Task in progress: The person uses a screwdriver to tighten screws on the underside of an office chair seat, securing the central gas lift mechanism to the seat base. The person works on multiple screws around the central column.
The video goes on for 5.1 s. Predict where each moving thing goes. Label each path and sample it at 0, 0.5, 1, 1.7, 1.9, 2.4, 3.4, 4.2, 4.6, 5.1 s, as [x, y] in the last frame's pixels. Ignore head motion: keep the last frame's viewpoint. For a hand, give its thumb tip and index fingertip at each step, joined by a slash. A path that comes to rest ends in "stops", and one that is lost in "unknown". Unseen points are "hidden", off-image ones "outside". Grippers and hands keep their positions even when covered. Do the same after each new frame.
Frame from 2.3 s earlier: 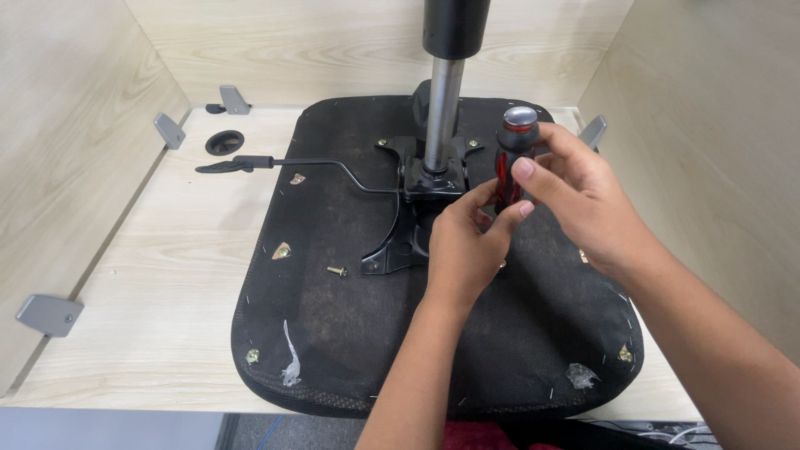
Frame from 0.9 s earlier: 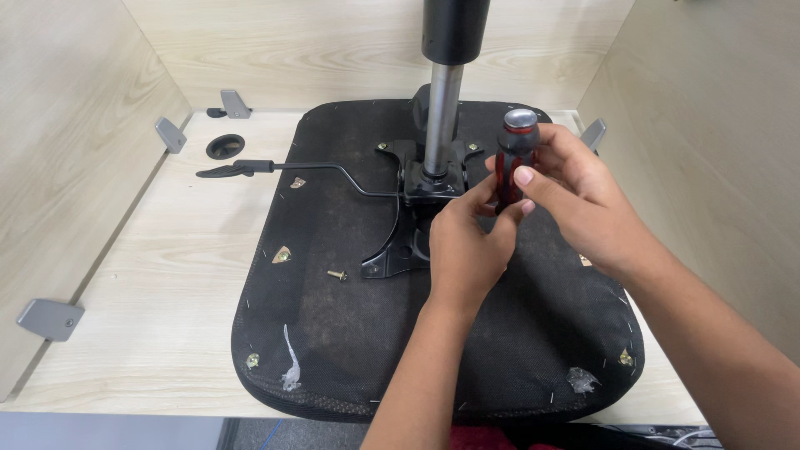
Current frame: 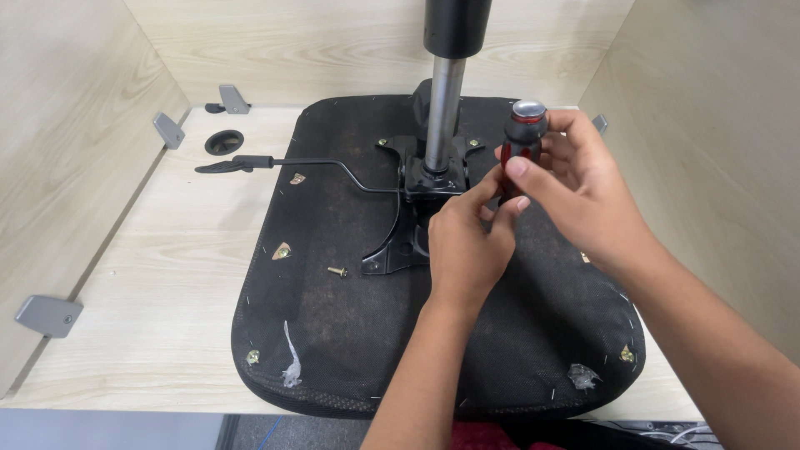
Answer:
red and black screwdriver: [519, 162] [518, 167] [527, 169] [529, 166] [530, 165] [519, 165] [526, 171] [524, 188] [549, 179] [555, 180]
left hand: [524, 202]/[509, 163] [529, 211]/[506, 187] [531, 221]/[509, 193] [527, 207]/[512, 184] [529, 209]/[512, 187] [515, 209]/[513, 172] [515, 219]/[507, 176] [512, 232]/[507, 195] [489, 266]/[497, 235] [503, 276]/[505, 271]
right hand: [514, 162]/[522, 126] [511, 176]/[518, 143] [499, 191]/[503, 151] [519, 173]/[527, 119] [514, 169]/[529, 126] [522, 171]/[524, 115] [534, 169]/[531, 104] [529, 193]/[514, 132] [551, 178]/[548, 115] [555, 178]/[556, 115]

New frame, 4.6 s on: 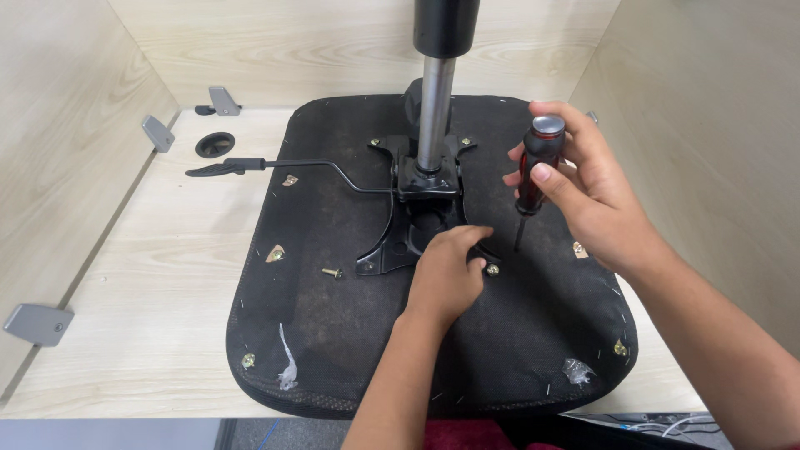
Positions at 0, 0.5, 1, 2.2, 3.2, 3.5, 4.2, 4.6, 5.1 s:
red and black screwdriver: [536, 172] [542, 173] [547, 176] [535, 176] [610, 143] [618, 144] [644, 143] [650, 127] [673, 84]
black office chair seat with gas lift: [426, 250] [426, 250] [426, 250] [426, 250] [411, 247] [427, 243] [427, 244] [427, 245] [436, 233]
brass screw: [492, 269] [496, 268] [435, 274] hidden [325, 275] stops
left hand: [480, 260]/[487, 230] [494, 270]/[496, 265] [438, 284]/[436, 281] [365, 273]/[357, 261] [482, 243]/[425, 206] [489, 248]/[461, 204] [489, 258]/[468, 216] [488, 269]/[472, 219] [490, 230]/[479, 218]
right hand: [538, 171]/[534, 109] [542, 171]/[542, 109] [548, 174]/[548, 111] [536, 175]/[562, 109] [608, 143]/[605, 98] [614, 145]/[617, 98] [643, 141]/[646, 93] [646, 128]/[655, 84] [666, 80]/[697, 44]

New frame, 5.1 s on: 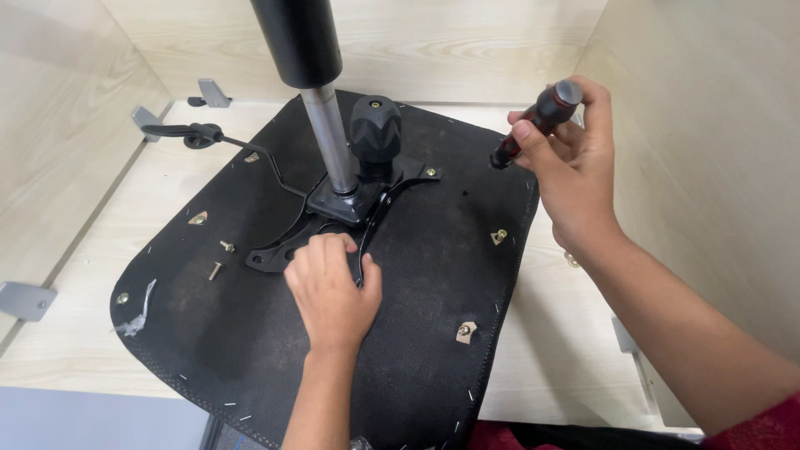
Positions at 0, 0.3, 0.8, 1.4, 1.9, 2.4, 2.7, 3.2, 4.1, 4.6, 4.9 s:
red and black screwdriver: [531, 129] [532, 120] [483, 109] [467, 104] [455, 97] [442, 98] [435, 95] [434, 95] [435, 87] [421, 88] [423, 90]
left hand: [365, 259]/[352, 247] [414, 241]/[412, 224] [431, 248]/[417, 212] [426, 247]/[419, 218] [428, 246]/[422, 219] [439, 160]/[425, 131] [431, 121]/[425, 82] [436, 119]/[435, 91] [427, 113]/[424, 86] [440, 106]/[421, 69] [443, 114]/[426, 90]
right hand: [521, 125]/[556, 89] [522, 118]/[554, 87] [475, 108]/[496, 72] [458, 108]/[475, 74] [444, 100]/[455, 51] [426, 100]/[434, 71] [420, 101]/[424, 87] [417, 107]/[418, 85] [426, 85]/[425, 56] [421, 87]/[419, 54] [419, 83]/[422, 51]

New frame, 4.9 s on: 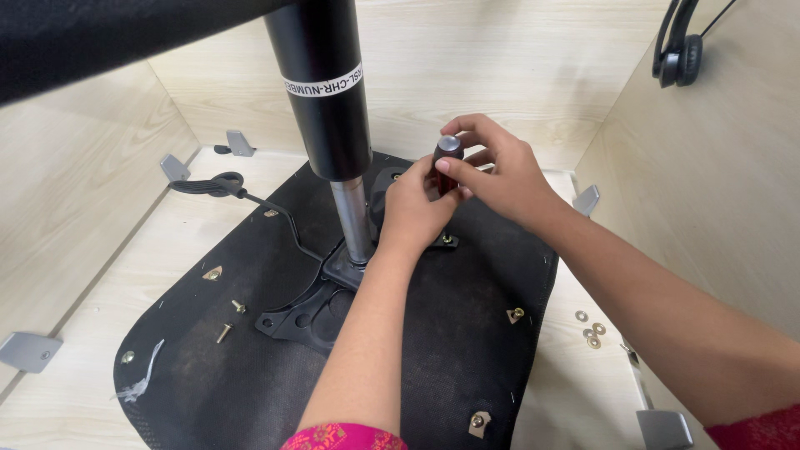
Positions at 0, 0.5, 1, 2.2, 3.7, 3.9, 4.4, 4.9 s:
right hand: [445, 167]/[450, 136] [452, 167]/[455, 146] [443, 168]/[453, 139] [442, 170]/[457, 143] [447, 171]/[455, 140] [440, 180]/[450, 138] [447, 185]/[453, 145] [455, 176]/[461, 140]

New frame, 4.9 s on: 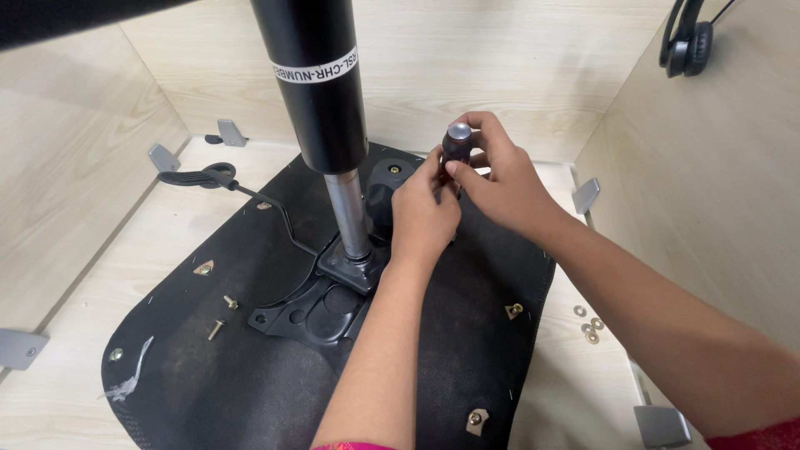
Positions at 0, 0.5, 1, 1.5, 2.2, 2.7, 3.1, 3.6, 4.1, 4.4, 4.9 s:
left hand: [455, 178]/[445, 140] [455, 184]/[449, 140] [463, 183]/[449, 134] [455, 180]/[457, 156] [453, 177]/[446, 139] [455, 173]/[448, 149] [459, 176]/[457, 149] [456, 180]/[455, 162] [450, 174]/[448, 157] [452, 172]/[452, 144] [452, 168]/[451, 143]

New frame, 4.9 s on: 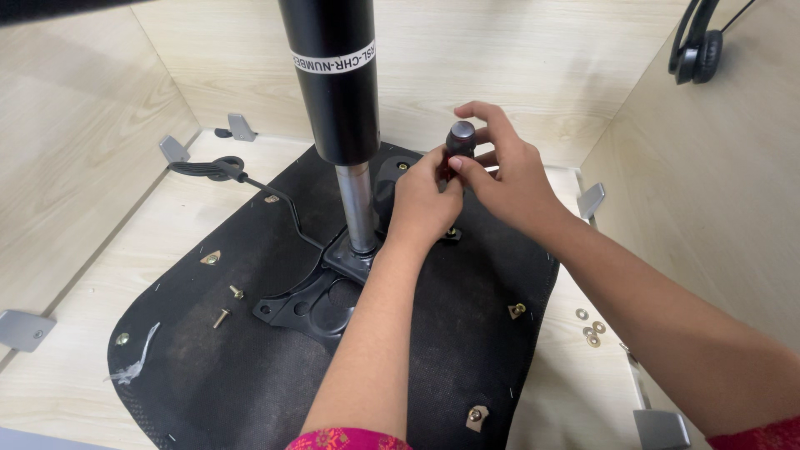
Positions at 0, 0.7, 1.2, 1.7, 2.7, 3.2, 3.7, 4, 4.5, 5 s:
left hand: [462, 168]/[461, 143] [463, 179]/[464, 164] [462, 174]/[462, 152] [465, 176]/[464, 140] [462, 178]/[464, 164] [456, 171]/[454, 157] [459, 170]/[456, 148] [468, 178]/[459, 149] [471, 182]/[465, 158] [471, 185]/[460, 160]
right hand: [455, 162]/[464, 113] [451, 160]/[464, 127] [459, 157]/[467, 121] [459, 154]/[473, 120] [448, 159]/[460, 126] [446, 165]/[469, 125] [457, 154]/[466, 118] [453, 158]/[472, 124] [452, 162]/[471, 126] [446, 161]/[461, 131]

